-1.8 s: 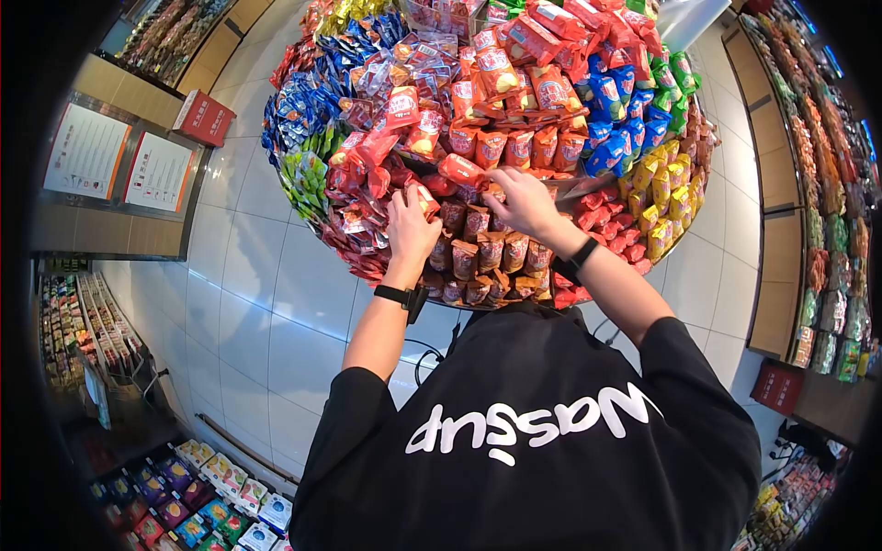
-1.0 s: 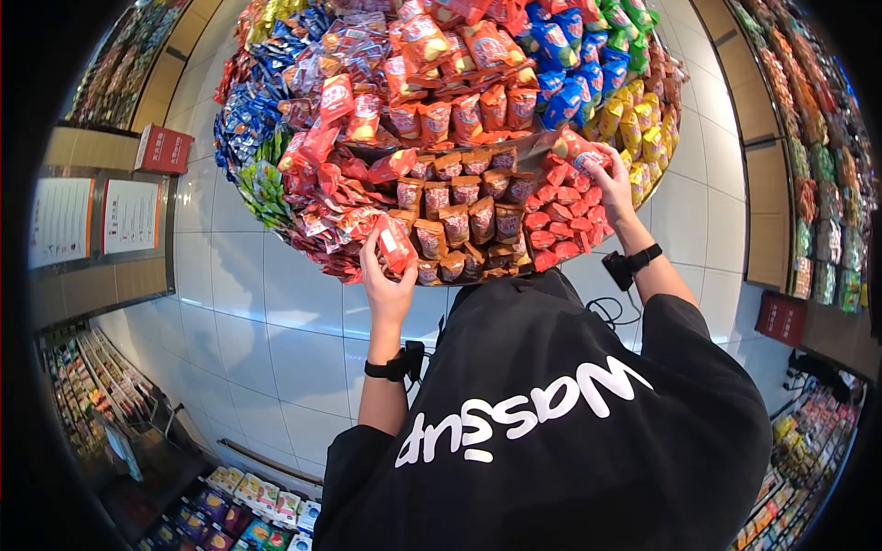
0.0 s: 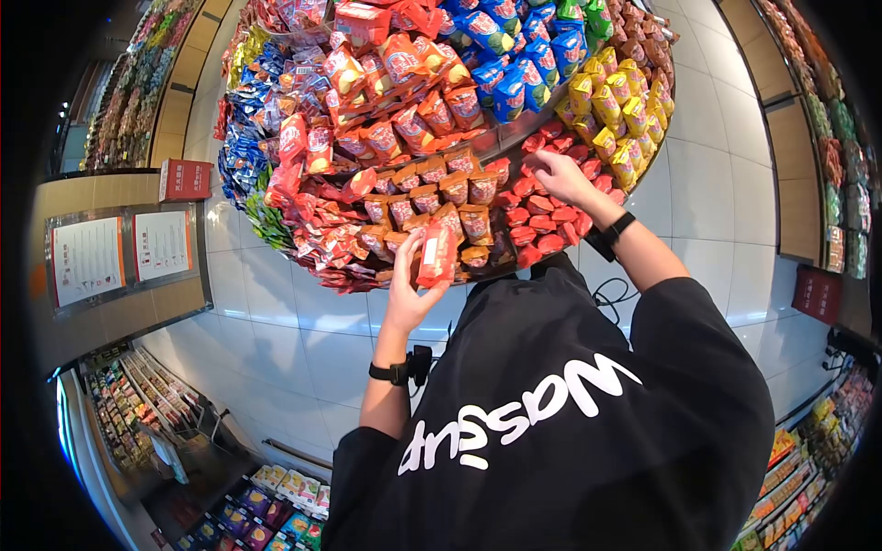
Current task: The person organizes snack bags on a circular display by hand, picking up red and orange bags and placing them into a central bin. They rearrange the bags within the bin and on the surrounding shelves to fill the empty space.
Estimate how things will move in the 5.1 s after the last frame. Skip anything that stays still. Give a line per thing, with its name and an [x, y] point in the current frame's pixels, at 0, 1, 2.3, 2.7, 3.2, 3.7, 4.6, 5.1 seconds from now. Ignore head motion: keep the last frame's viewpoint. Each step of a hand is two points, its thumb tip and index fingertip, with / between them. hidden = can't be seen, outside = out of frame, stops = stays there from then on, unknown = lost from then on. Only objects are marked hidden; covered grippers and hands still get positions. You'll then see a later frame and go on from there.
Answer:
red snack bag: [437, 255] [516, 154] hidden hidden hidden hidden hidden hidden
red snack bag: [292, 138] [292, 138] [292, 138] [292, 138] [292, 138] [292, 138] [290, 139] [268, 158]
red snack bag: [320, 147] [320, 147] [320, 147] [320, 147] [320, 147] [320, 147] [317, 143] [304, 165]
left hand: [448, 282]/[418, 232] [528, 280]/[514, 258] [510, 321]/[494, 303] [502, 334]/[488, 318] [416, 326]/[405, 310] [304, 186]/[263, 178] [322, 162]/[288, 136] [316, 184]/[266, 169]
right hand: [535, 175]/[526, 165] [518, 161]/[512, 141] [509, 186]/[504, 175] [495, 186]/[498, 180] [495, 195]/[484, 168] [554, 201]/[555, 182] [556, 232]/[559, 217] [567, 222]/[567, 208]

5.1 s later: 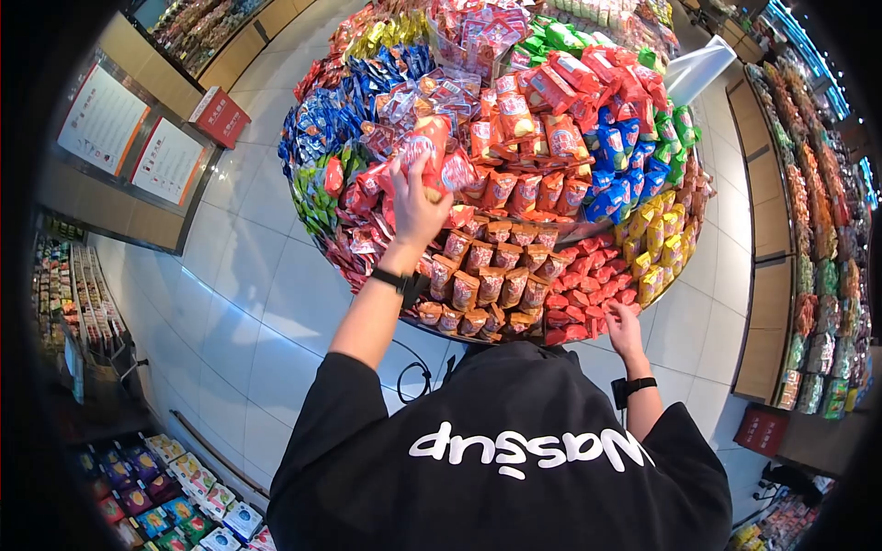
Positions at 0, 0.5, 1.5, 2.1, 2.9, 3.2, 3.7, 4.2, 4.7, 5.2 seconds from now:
red snack bag: [425, 143] [572, 335] [569, 252] hidden hidden hidden hidden hidden hidden hidden
red snack bag: [453, 172] [559, 371] [603, 380] [596, 364] [607, 251] hidden hidden hidden hidden hidden
left hand: [450, 195]/[426, 152] [535, 370]/[577, 338] [606, 377]/[597, 358] [604, 369]/[582, 335] [595, 355]/[584, 337] [577, 388]/[563, 378] [553, 399]/[541, 388] [469, 397]/[464, 383] [434, 395]/[429, 382] [459, 397]/[453, 384]
right hand: [607, 316]/[610, 305] [574, 332]/[554, 311] [569, 257]/[568, 242] [574, 263]/[570, 240] [606, 256]/[607, 237] [582, 251]/[581, 234] [582, 257]/[579, 243] [577, 249]/[582, 236] [583, 262]/[573, 240] [573, 267]/[581, 244]

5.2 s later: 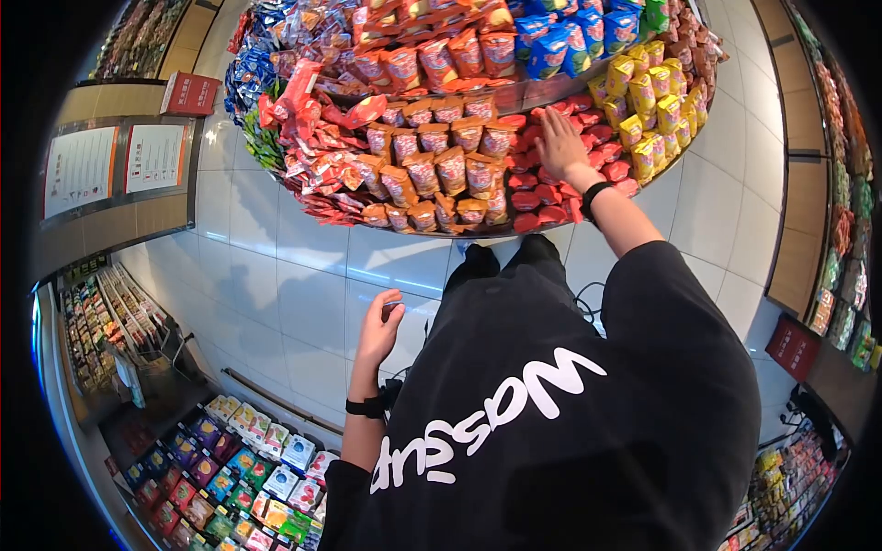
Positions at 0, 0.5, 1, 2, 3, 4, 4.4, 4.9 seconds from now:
left hand: [400, 306]/[396, 292] [481, 316]/[471, 302] [489, 328]/[479, 314] [387, 342]/[381, 327] [482, 331]/[471, 321] [505, 345]/[492, 338] [507, 349]/[494, 342] [508, 352]/[495, 346]
right hand: [536, 138]/[544, 110] [551, 158]/[556, 126] [574, 192]/[574, 164] [577, 213]/[578, 207] [553, 182]/[553, 168] [538, 138]/[536, 129] [531, 143]/[535, 130] [544, 120]/[539, 110]

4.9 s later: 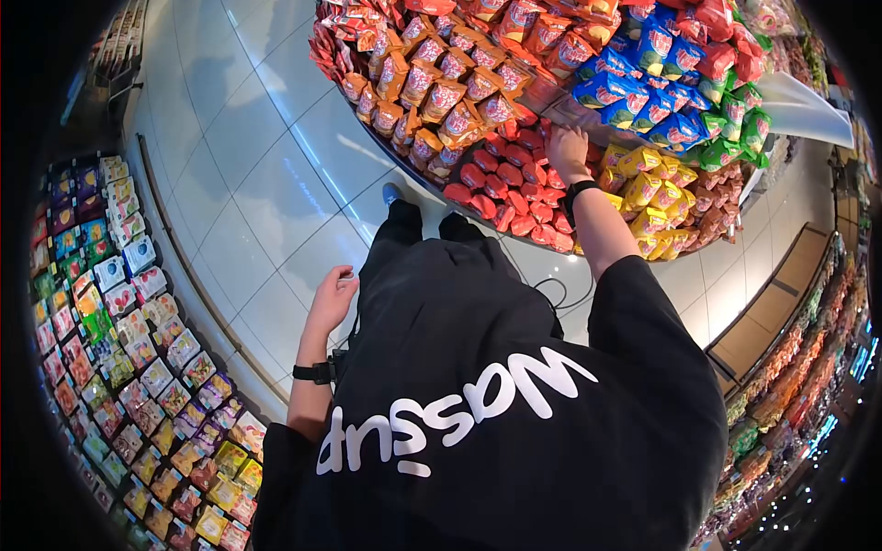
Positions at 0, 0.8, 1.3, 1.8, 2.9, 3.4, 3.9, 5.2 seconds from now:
left hand: [355, 281]/[350, 269] [347, 264]/[341, 251] [350, 251]/[345, 239] unknown
right hand: [550, 138]/[554, 129] [544, 137]/[556, 131] [551, 141]/[556, 124] [542, 161]/[546, 146] [538, 157]/[547, 144] [563, 153]/[565, 145] [514, 220]/[521, 202] [468, 203]/[476, 194]

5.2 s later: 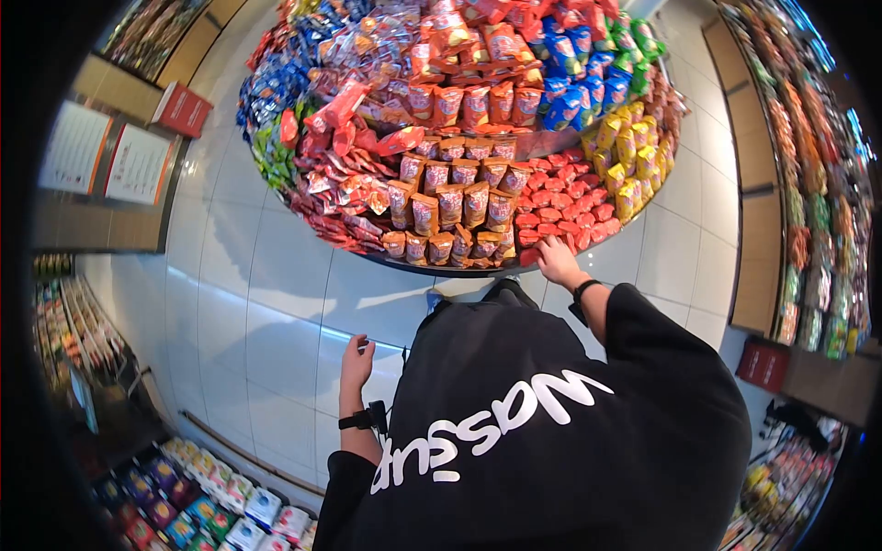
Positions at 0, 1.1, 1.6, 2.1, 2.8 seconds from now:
red snack bag: [400, 141] [400, 141] [392, 144] [378, 148] [524, 234]
left hand: [373, 343]/[365, 336] [375, 249]/[377, 243] [339, 310]/[338, 301] [335, 303]/[333, 288] [527, 242]/[518, 201]
right hand: [542, 257]/[540, 247] [551, 260]/[557, 247] [405, 153]/[402, 138] [391, 168]/[389, 146] [544, 249]/[548, 223]

